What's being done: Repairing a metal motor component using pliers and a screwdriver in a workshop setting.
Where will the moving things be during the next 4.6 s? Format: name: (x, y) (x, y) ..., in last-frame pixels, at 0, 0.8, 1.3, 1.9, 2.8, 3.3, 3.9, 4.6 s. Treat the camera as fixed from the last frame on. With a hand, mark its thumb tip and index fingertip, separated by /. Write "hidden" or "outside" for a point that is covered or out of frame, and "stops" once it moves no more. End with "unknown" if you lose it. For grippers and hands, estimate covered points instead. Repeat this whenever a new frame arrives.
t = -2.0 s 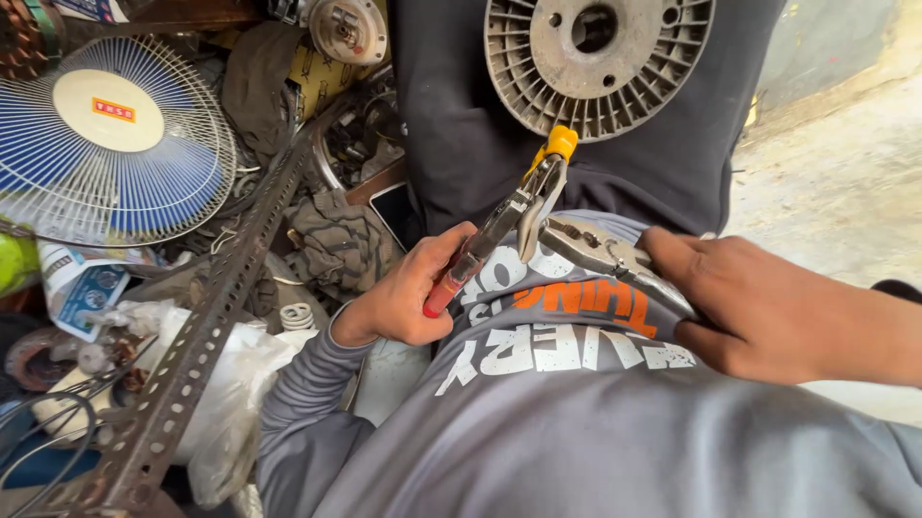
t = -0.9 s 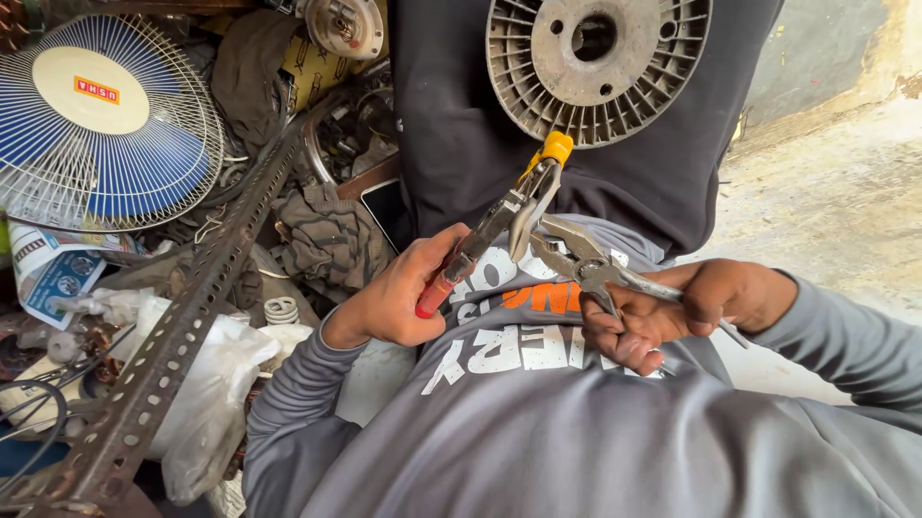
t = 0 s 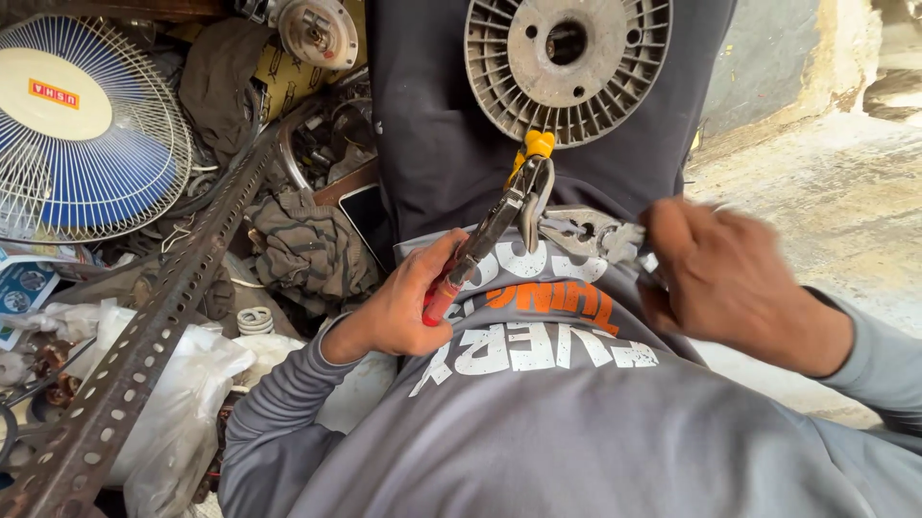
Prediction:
red-handled pliers: (464, 265) (467, 261) (469, 270) (475, 289) (459, 260) (452, 244) (453, 253) (447, 254)
bare steel pliers: (619, 242) (620, 278) (645, 290) (634, 338) (596, 284) (611, 264) (598, 266) (607, 268)
yellow-handled tin snips: (533, 181) (541, 189) (534, 211) (542, 231) (523, 195) (512, 174) (518, 184) (515, 187)
left hand: (442, 318)/(477, 245) (438, 308)/(469, 220) (446, 298)/(458, 256) (450, 303)/(464, 274) (431, 300)/(469, 252) (437, 310)/(462, 261) (435, 300)/(468, 222) (426, 295)/(442, 216)
right hand: (656, 269)/(671, 237) (717, 342)/(619, 329) (709, 348)/(636, 336) (694, 379)/(607, 366) (656, 354)/(612, 275) (698, 334)/(599, 303) (697, 330)/(607, 316) (709, 328)/(630, 314)

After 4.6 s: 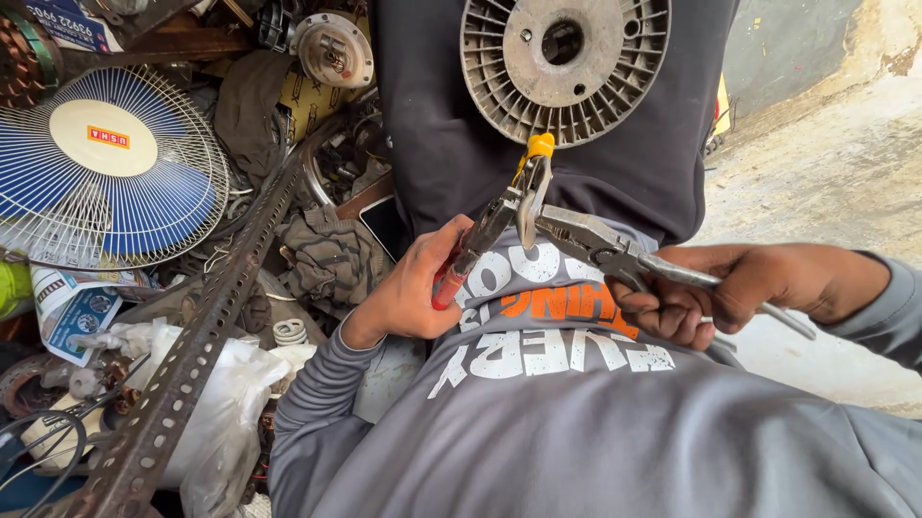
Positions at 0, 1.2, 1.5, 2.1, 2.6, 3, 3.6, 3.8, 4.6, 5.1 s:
red-handled pliers: (468, 255) (457, 254) (457, 262) (453, 266) (453, 260) (452, 262) (461, 252) (469, 250) (469, 249) (437, 230)
bare steel pliers: (631, 260) (603, 267) (597, 268) (594, 272) (593, 269) (589, 270) (621, 263) (612, 264) (612, 257) (619, 244)
yellow-handled tin snips: (533, 183) (517, 182) (513, 195) (509, 199) (509, 196) (507, 196) (523, 179) (536, 175) (526, 177) (492, 153)
left hand: (450, 297)/(460, 217) (445, 304)/(468, 216) (446, 306)/(469, 250) (443, 311)/(457, 228) (442, 305)/(454, 221) (441, 302)/(451, 224) (448, 306)/(471, 251) (454, 301)/(467, 214) (460, 297)/(484, 234) (453, 287)/(455, 244)
right hand: (747, 318)/(658, 307) (724, 324)/(620, 319) (725, 310)/(633, 329) (713, 306)/(632, 326) (703, 312)/(621, 321) (684, 343)/(621, 319) (712, 322)/(626, 306) (724, 332)/(628, 321) (725, 314)/(627, 302) (683, 309)/(642, 278)

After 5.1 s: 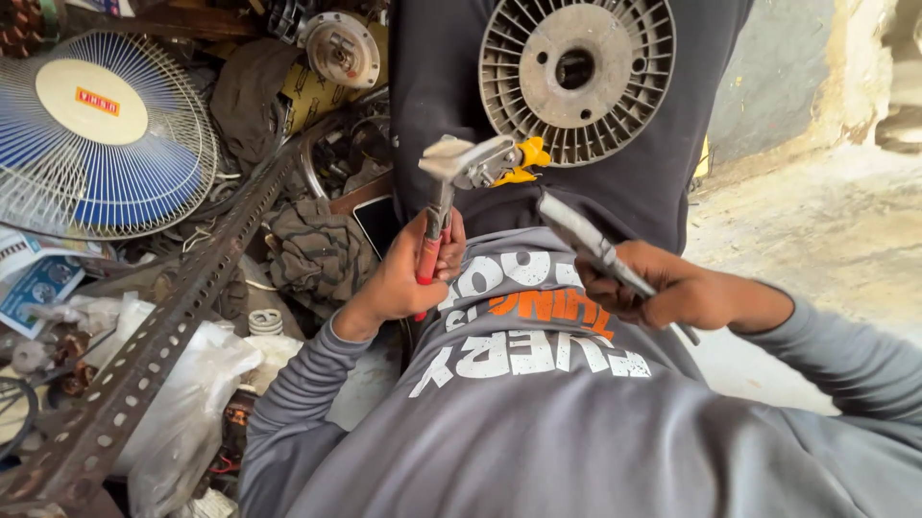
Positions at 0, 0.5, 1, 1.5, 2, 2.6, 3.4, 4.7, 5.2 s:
red-handled pliers: (434, 230) (460, 255) (481, 203) (528, 43) (518, 80) stops
bare steel pliers: (605, 259) (573, 180) (680, 119) (720, 100) (635, 103) (581, 132) (619, 171) (584, 256) (578, 257)
yellow-handled tin snips: (493, 163) (519, 195) (616, 171) (637, 157) (586, 145) (523, 183) (497, 191) (487, 200) (484, 210)
left hand: (443, 287)/(450, 246) (449, 286)/(462, 227) (524, 246)/(497, 202) (538, 105)/(500, 34) (559, 139)/(571, 102) (497, 184)/(520, 164) (484, 189)/(487, 177) (460, 181)/(493, 172) (462, 197)/(495, 186)
right hand: (660, 323)/(624, 292) (498, 236)/(532, 151) (560, 192)/(614, 138) (577, 172)/(641, 120) (536, 174)/(579, 115) (537, 231)/(533, 147) (521, 194)/(566, 165) (694, 329)/(556, 304) (679, 319)/(584, 303)

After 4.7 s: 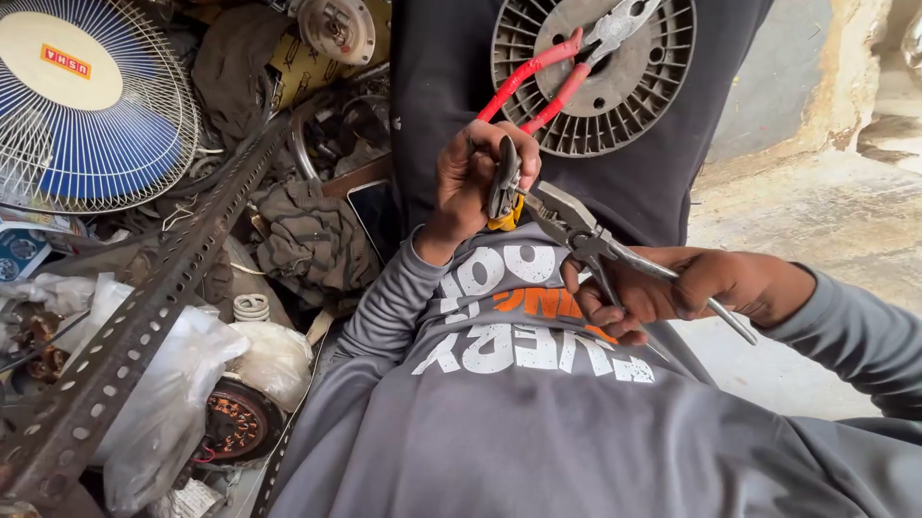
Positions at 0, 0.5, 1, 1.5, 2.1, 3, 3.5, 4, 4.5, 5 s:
red-handled pliers: (576, 60) (576, 60) (576, 60) (576, 60) (576, 60) (576, 60) (576, 60) (576, 60) (576, 60) (515, 52)
bare steel pliers: (598, 248) (586, 249) (591, 264) (590, 264) (591, 258) (595, 251) (612, 255) (613, 253) (617, 264) (604, 249)
yellow-handled tin snips: (504, 187) (502, 197) (511, 195) (503, 200) (505, 206) (506, 213) (516, 211) (520, 209) (530, 211) (516, 193)
left hand: (481, 165)/(510, 159) (483, 181)/(513, 173) (493, 180)/(515, 175) (479, 185)/(508, 181) (492, 192)/(512, 184) (494, 207)/(512, 193) (499, 202)/(522, 186) (510, 198)/(519, 189) (503, 182)/(530, 175) (521, 109)/(502, 61)
right hand: (704, 320)/(565, 294) (684, 311)/(591, 295) (666, 328)/(607, 298) (699, 317)/(595, 308) (702, 328)/(598, 307) (618, 303)/(615, 246) (673, 321)/(594, 283) (679, 323)/(605, 287) (642, 325)/(580, 265) (644, 309)/(582, 245)

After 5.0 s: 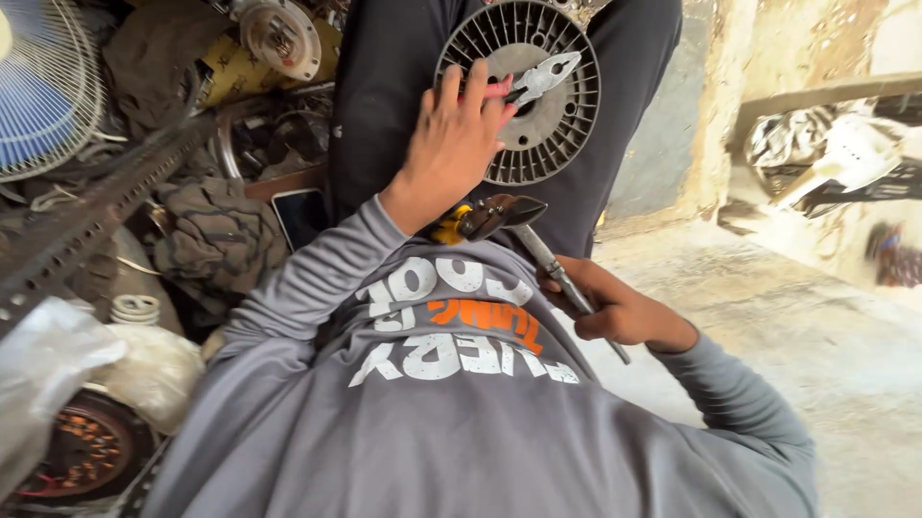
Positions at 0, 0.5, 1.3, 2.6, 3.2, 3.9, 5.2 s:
red-handled pliers: (507, 94) (441, 137) (497, 237) (463, 249) (447, 247) (443, 254) (463, 289)
bare steel pliers: (559, 276) (630, 285) (650, 291) (601, 250) (580, 269) (577, 274) (597, 323)
yellow-handled tin snips: (487, 217) (555, 195) (577, 183) (542, 177) (520, 178) (510, 192) (534, 236)
left hand: (501, 144)/(494, 99) (427, 197)/(456, 157) (462, 298)/(479, 266) (423, 311)/(419, 297) (410, 306)/(405, 289) (402, 312)/(404, 296) (432, 313)/(433, 306)
right hand: (590, 332)/(540, 272) (652, 349)/(625, 302) (663, 349)/(642, 301) (628, 280)/(635, 244) (660, 329)/(575, 309) (653, 322)/(581, 309) (658, 362)/(573, 345)

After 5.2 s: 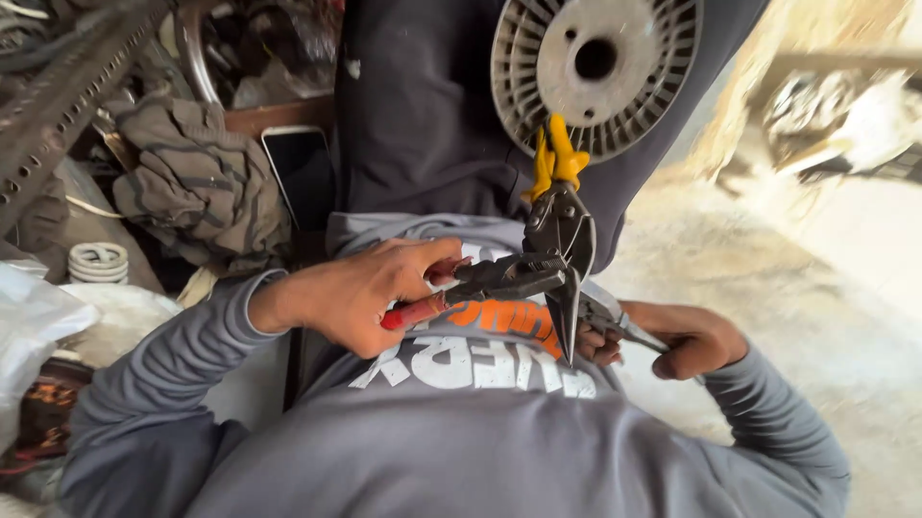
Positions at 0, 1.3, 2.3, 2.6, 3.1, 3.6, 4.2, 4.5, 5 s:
red-handled pliers: (468, 288) (432, 269) (450, 264) (451, 264) (462, 270) (455, 251) (513, 292) (512, 300) (462, 290)
bare steel pliers: (612, 322) (572, 313) (593, 298) (599, 304) (606, 311) (617, 272) (671, 241) (676, 263) (596, 291)
yellow-handled tin snips: (559, 230) (508, 203) (539, 197) (542, 191) (560, 197) (545, 180) (588, 234) (593, 238) (694, 203)
left hand: (432, 317)/(433, 310) (391, 311)/(386, 293) (416, 323)/(396, 309) (417, 326)/(402, 311) (433, 316)/(409, 312) (428, 316)/(483, 237) (459, 322)/(474, 311) (462, 338)/(465, 329) (411, 353)/(402, 329)
right hand: (677, 374)/(584, 345) (658, 365)/(569, 357) (619, 344)/(578, 306) (671, 373)/(576, 345) (663, 371)/(615, 344) (622, 316)/(602, 255) (528, 213)/(600, 208) (543, 201)/(591, 193) (676, 153)/(673, 184)

